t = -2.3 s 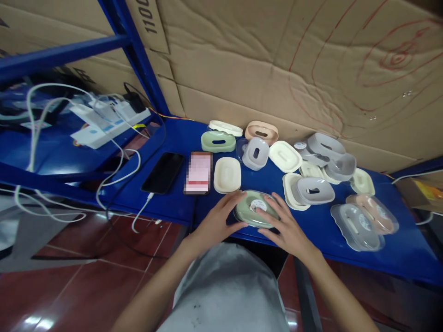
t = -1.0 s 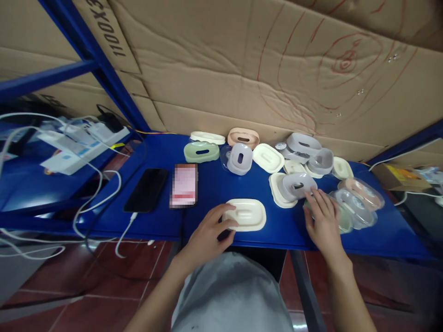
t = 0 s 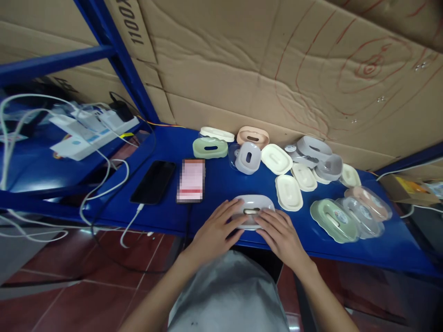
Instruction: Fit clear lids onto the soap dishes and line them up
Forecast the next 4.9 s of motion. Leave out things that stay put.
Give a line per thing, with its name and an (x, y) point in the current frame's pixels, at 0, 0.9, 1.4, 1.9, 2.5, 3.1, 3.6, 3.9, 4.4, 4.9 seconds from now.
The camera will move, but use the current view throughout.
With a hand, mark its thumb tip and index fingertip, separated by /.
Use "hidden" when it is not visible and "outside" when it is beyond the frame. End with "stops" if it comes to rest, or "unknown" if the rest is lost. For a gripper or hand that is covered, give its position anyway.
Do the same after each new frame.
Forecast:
grey slotted soap dish: (253, 210) (252, 211) (252, 219) (251, 218) (250, 216) (402, 234) (408, 237) (401, 237) stops
clear plastic lid: (233, 154) (234, 159) (246, 180) (254, 197) (251, 211) (418, 237) (416, 235) (405, 233) stops
grey slotted soap dish: (248, 158) (244, 146) (246, 156) stops
cream soap dish base: (276, 159) (276, 159) (276, 159) (276, 159) (276, 159) (276, 159) (276, 159) (276, 159) (275, 160) (262, 175)
left hand: (240, 228)/(250, 218) (239, 229)/(247, 219) (241, 236)/(244, 226) (239, 233)/(239, 199) (242, 231)/(241, 199) (238, 224)/(244, 206) (239, 223)/(244, 212) (240, 224)/(245, 214) (240, 208)/(251, 199) (249, 169)/(250, 161)
right hand: (261, 231)/(252, 217) (231, 166)/(236, 155) (244, 196)/(246, 184) (266, 212)/(258, 195) (255, 234)/(249, 216) (389, 243)/(425, 242) (382, 227)/(414, 238) (392, 228)/(427, 232) (272, 177)/(272, 169) (264, 187)/(261, 189)

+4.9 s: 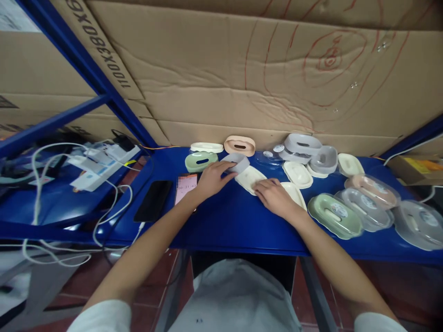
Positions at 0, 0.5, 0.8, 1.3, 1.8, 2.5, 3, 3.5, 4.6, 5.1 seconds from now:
grey slotted soap dish: (235, 164) (237, 178) (241, 182) (237, 183) (229, 181) (230, 184) (226, 185) (242, 174) stops
cream soap dish base: (251, 180) (242, 193) (241, 194) hidden hidden hidden hidden hidden hidden hidden
clear plastic lid: (269, 157) (269, 157) (269, 157) (269, 157) (260, 169) (235, 180) (231, 181) (245, 170) stops
green slotted soap dish: (201, 161) (201, 161) (201, 161) (201, 161) (201, 161) (201, 161) (201, 161) (208, 163) (222, 185) (235, 187)
left hand: (237, 175)/(238, 168) (233, 195)/(241, 179) (232, 191)/(239, 182) (232, 193)/(235, 186) (226, 191)/(228, 185) (232, 199)/(237, 172) (230, 198)/(236, 174) (211, 174)/(216, 169) (209, 174)/(209, 165) (215, 170)/(210, 154)
right hand: (255, 191)/(254, 193) (246, 200)/(243, 183) (247, 201)/(246, 188) (260, 179)/(255, 170) (261, 178)/(261, 167) (243, 197)/(232, 186) (242, 198)/(231, 185) (251, 186)/(246, 170) (239, 203)/(226, 193) (237, 205)/(229, 194)

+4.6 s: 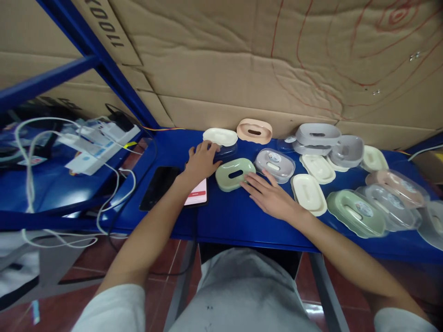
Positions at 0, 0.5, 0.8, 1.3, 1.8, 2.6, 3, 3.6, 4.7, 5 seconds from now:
green slotted soap dish: (235, 173) (250, 177) (258, 174) (257, 174) (249, 177) (245, 174) (245, 175) (247, 174) (221, 146) (221, 146)
cream soap dish base: (220, 136) (221, 136) (226, 146) (245, 187) (243, 189) hidden hidden hidden hidden hidden
clear plastic lid: (226, 151) (226, 151) (226, 151) (226, 151) (226, 151) (225, 151) (233, 152) (246, 168) (220, 140) (220, 140)
cream soap dish base: (309, 194) (309, 194) (309, 194) (309, 194) (309, 194) (309, 194) (309, 194) (309, 194) (257, 186) (248, 178)
left hand: (219, 161)/(218, 151) (225, 156)/(220, 138) (222, 156)/(222, 152) (241, 189)/(245, 177) (239, 190)/(244, 177) (230, 163)/(226, 143) (232, 162)/(233, 151) (242, 187)/(249, 157) (249, 200)/(262, 187) (241, 190)/(249, 178)
right hand: (254, 194)/(240, 183) (252, 196)/(243, 184) (255, 189)/(252, 179) (260, 186)/(255, 180) (254, 195)/(245, 185) (257, 191)/(243, 184) (257, 188)/(257, 163) (259, 188)/(250, 169) (275, 174)/(265, 167) (263, 127)/(265, 120)

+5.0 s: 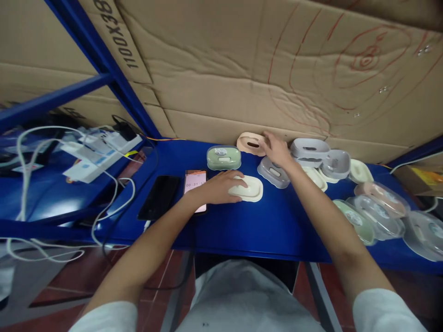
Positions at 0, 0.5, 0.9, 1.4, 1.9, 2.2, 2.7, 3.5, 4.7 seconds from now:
peach slotted soap dish: (252, 144) (257, 168) (243, 177) (245, 179) (246, 187) (247, 186) (243, 184) (238, 173) (221, 168)
clear plastic lid: (284, 154) (284, 154) (284, 154) (284, 154) (280, 153) (258, 159) (244, 178) (238, 168) (221, 163)
grey slotted soap dish: (307, 161) (307, 161) (307, 161) (307, 161) (307, 161) (307, 161) (307, 161) (310, 167) (261, 175)
left hand: (240, 200)/(247, 188) (237, 190)/(243, 169) (235, 191)/(242, 176) (238, 193)/(245, 177) (242, 198)/(249, 173) (244, 198)/(247, 165) (240, 199)/(242, 163) (236, 184)/(236, 161) (253, 201)/(261, 172)
right hand: (260, 142)/(262, 135) (257, 184)/(259, 177) (248, 190)/(242, 185) (283, 169)/(269, 162) (288, 154)/(282, 151) (273, 157)/(266, 153) (247, 195)/(244, 179) (279, 172)/(279, 170) (256, 189)/(256, 175)

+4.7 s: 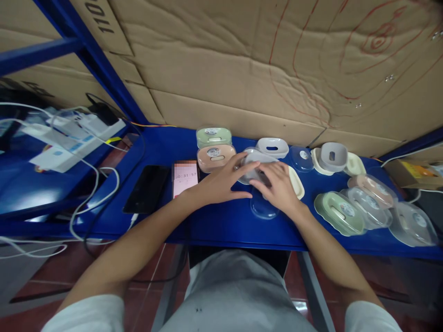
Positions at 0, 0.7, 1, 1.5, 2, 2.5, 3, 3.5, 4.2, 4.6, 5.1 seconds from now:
grey slotted soap dish: (272, 148) (272, 148) (272, 148) (272, 148) (272, 148) (272, 148) (272, 148) (272, 148) (272, 148) (272, 148) (280, 154)
grey slotted soap dish: (260, 165) (253, 171) (257, 211) (253, 206) (255, 196) (249, 193) (263, 209) (254, 210) (257, 207) stops
cream soap dish base: (296, 183) (296, 183) (293, 172) (291, 170) (306, 189) (254, 220) (266, 230) (265, 230) hidden hidden hidden
clear plastic lid: (264, 206) (260, 209) (276, 186) (278, 185) (278, 185) (278, 185) (278, 185) (277, 185) (282, 186) stops
left hand: (249, 193)/(258, 163) (246, 183)/(247, 165) (245, 217)/(255, 200) (240, 216)/(253, 192) (248, 203)/(244, 188) (238, 203)/(227, 186) (241, 224)/(243, 207) (237, 221)/(239, 208) (240, 220)/(247, 204) stops
right hand: (252, 180)/(252, 166) (262, 235)/(246, 221) (283, 200)/(289, 180) (293, 191)/(290, 179) (310, 218)/(309, 202) (266, 235)/(254, 226) (266, 227)/(256, 213) (279, 183)/(272, 173) (259, 223)/(250, 205) (283, 169)/(273, 157) (282, 162)/(277, 159)

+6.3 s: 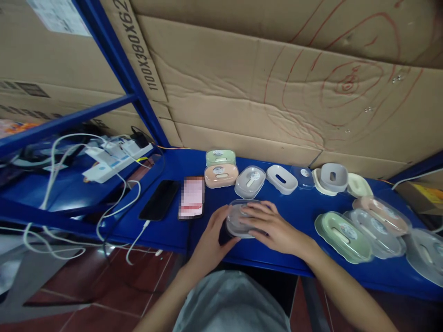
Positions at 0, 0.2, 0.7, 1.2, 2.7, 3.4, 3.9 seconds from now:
grey slotted soap dish: (282, 179) (282, 179) (282, 179) (282, 187) (263, 211) (234, 219) (257, 213)
grey slotted soap dish: (246, 221) (247, 222) (246, 221) (228, 159) stops
clear plastic lid: (246, 215) (247, 215) (245, 214) (228, 153) stops
cream soap dish base: (320, 185) (320, 185) (320, 185) (320, 185) (322, 181) (264, 210) (263, 229)
left hand: (236, 235)/(231, 207) (236, 235)/(235, 208) (234, 231)/(234, 208) (224, 168)/(220, 149) (256, 232)/(264, 220) (243, 235)/(247, 225) (263, 236)/(265, 217)
right hand: (250, 230)/(238, 220) (253, 236)/(237, 227) (262, 218)/(253, 202) (274, 195)/(274, 189) (305, 185)/(313, 182) (276, 230)/(265, 221) (277, 230)/(269, 216)

